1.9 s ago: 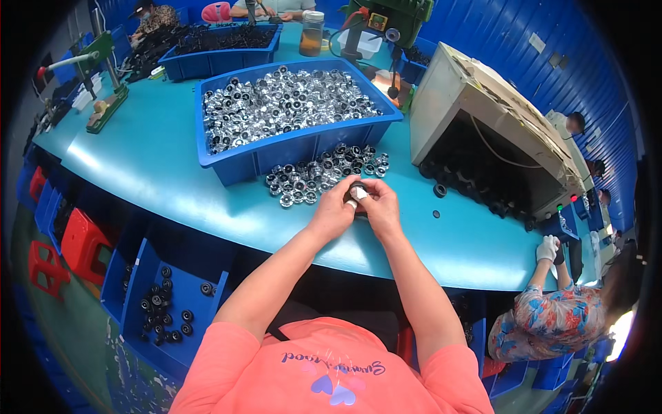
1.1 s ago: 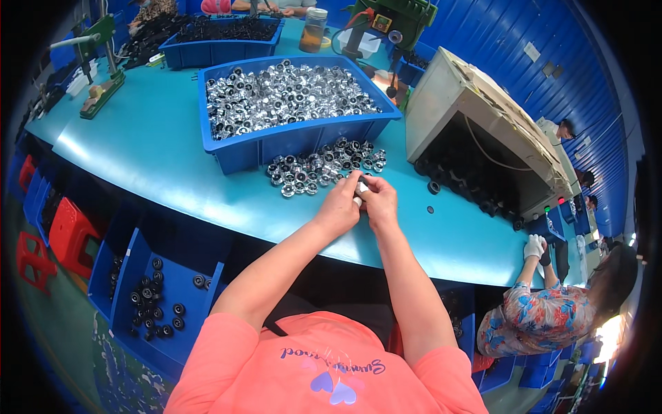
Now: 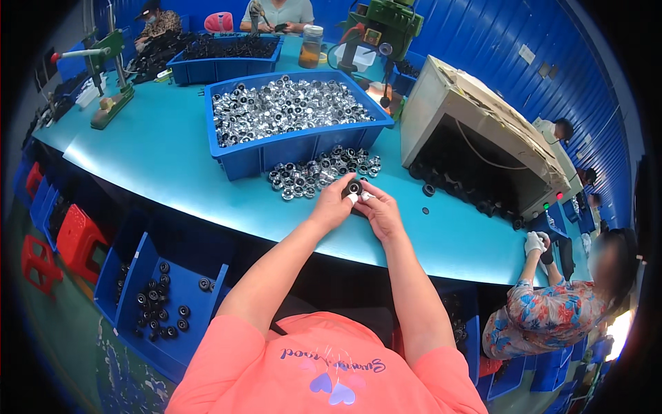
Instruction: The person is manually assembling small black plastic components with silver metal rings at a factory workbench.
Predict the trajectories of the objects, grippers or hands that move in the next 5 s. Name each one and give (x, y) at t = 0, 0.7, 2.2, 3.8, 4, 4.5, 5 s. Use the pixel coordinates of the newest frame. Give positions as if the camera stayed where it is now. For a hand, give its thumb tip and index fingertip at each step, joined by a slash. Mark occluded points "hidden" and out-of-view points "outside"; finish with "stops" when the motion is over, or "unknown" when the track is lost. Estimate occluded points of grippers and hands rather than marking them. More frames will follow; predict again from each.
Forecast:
black plastic ring: (428, 189) (428, 189) (429, 192) (346, 173) (346, 175) (349, 177) (354, 179)
left hand: (351, 197)/(354, 175) (354, 201)/(352, 179) (176, 280)/(170, 258) (333, 163)/(352, 169) (331, 165)/(352, 171) (339, 170)/(353, 172) (354, 183)/(358, 176)
right hand: (361, 196)/(359, 184) (356, 196)/(350, 183) (425, 203)/(436, 198) (365, 189)/(363, 172) (366, 188)/(365, 169) (361, 189)/(364, 173) (360, 191)/(362, 176)

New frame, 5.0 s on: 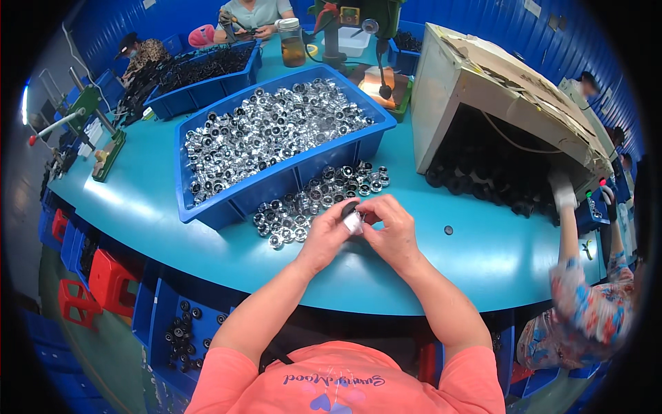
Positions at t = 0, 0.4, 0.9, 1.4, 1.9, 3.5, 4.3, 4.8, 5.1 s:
silver metal hub: (358, 216) (346, 216) (345, 215) (355, 215) (358, 215) hidden hidden hidden (349, 211)
left hand: (352, 217)/(358, 202) (349, 217)/(353, 205) (347, 215)/(352, 206) (355, 225)/(355, 197) (351, 227)/(355, 195) (343, 213)/(352, 201) (356, 230)/(359, 202) stops

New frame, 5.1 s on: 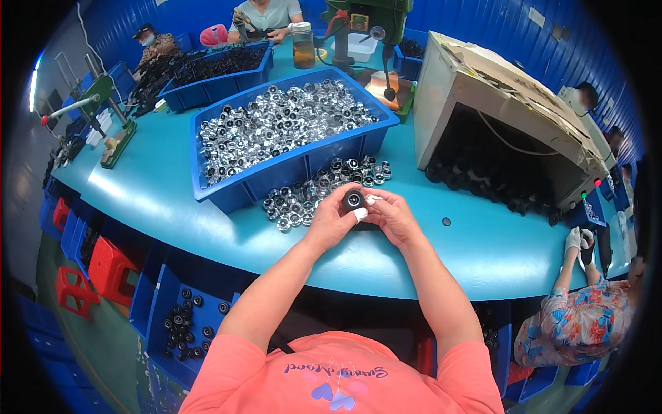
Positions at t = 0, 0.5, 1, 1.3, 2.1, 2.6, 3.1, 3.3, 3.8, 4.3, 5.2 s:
black plastic ring: hidden hidden hidden (450, 177) (366, 197) (360, 196) (358, 197) (357, 198) (350, 195) stops
silver metal hub: hidden hidden hidden hidden hidden (381, 181) (387, 189) (389, 186) (387, 187) (385, 187) (368, 196)
left hand: (363, 213)/(360, 189) (358, 208)/(362, 192) (333, 214)/(344, 200) (197, 294)/(197, 281) (351, 189)/(367, 183) (348, 190)/(363, 183) (345, 192)/(361, 185) (345, 191)/(359, 186) (333, 185)/(346, 188) (328, 181)/(349, 192) (333, 188)/(347, 190)
right hand: (367, 200)/(359, 192) (365, 205)/(358, 196) (373, 196)/(367, 192) (439, 182)/(443, 171) (377, 206)/(379, 182) (380, 192)/(378, 172) (383, 196)/(383, 183) (383, 193)/(385, 180) (380, 193)/(383, 181) (378, 194)/(382, 181) (367, 206)/(365, 190)

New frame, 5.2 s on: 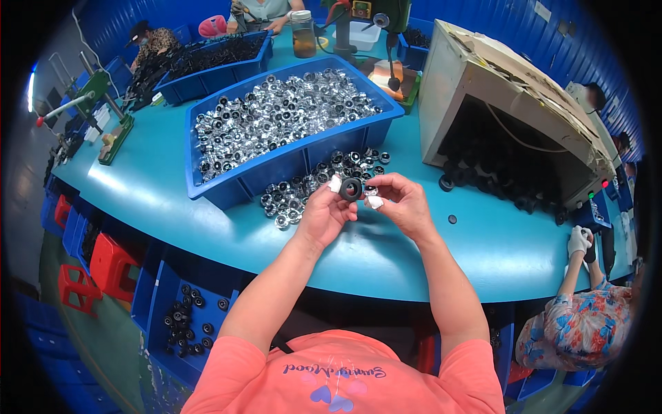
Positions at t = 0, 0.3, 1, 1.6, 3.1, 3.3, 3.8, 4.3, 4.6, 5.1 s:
black plastic ring: (351, 188) (352, 188) (358, 188) (356, 190) (353, 185) (351, 191) (348, 193) (361, 190) stops
silver metal hub: (371, 191) (372, 188) (363, 192) (363, 191) (354, 188) (351, 192) (356, 191) (362, 189) stops
left hand: (334, 183)/(348, 185) (337, 184)/(346, 184) (349, 186)/(356, 178) (347, 187)/(358, 180) (354, 188)/(359, 178) (352, 193)/(358, 184) (352, 192)/(356, 182) (363, 203)/(362, 173) (362, 207)/(366, 177) (363, 208)/(365, 179)

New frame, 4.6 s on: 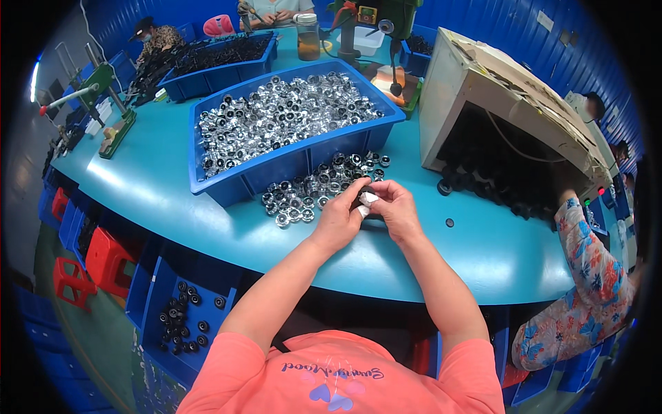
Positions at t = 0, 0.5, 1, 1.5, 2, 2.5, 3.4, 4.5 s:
black plastic ring: (444, 187) (444, 187) (444, 187) (444, 187) (444, 187) (438, 179) (396, 192) (354, 187)
left hand: (362, 208)/(367, 179) (363, 209)/(366, 180) (360, 199)/(363, 185) (368, 210)/(364, 180) (368, 212)/(365, 183) (373, 214)/(368, 189) (245, 268)/(242, 240) (343, 186)/(357, 170)
right hand: (368, 202)/(368, 188) (370, 196)/(366, 187) (367, 196)/(363, 189) (373, 189)/(364, 186) (364, 199)/(363, 191) (421, 182)/(425, 169) (394, 202)/(404, 174) (377, 198)/(380, 180)

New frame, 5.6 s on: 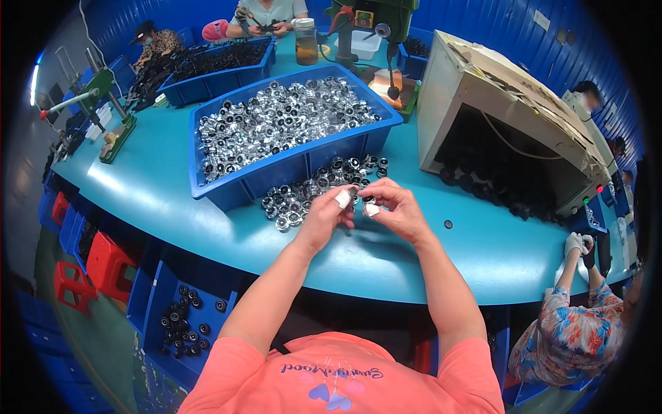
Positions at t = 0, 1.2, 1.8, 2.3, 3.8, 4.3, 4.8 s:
black plastic ring: (350, 195) (344, 195) (345, 196) (343, 196) (343, 195) (336, 194) (337, 195)
left hand: (342, 194)/(355, 191) (327, 187)/(353, 186) (328, 186)/(352, 185) (327, 188)/(352, 186) (326, 186)/(347, 185) (319, 183)/(341, 193) (321, 185)/(341, 190)

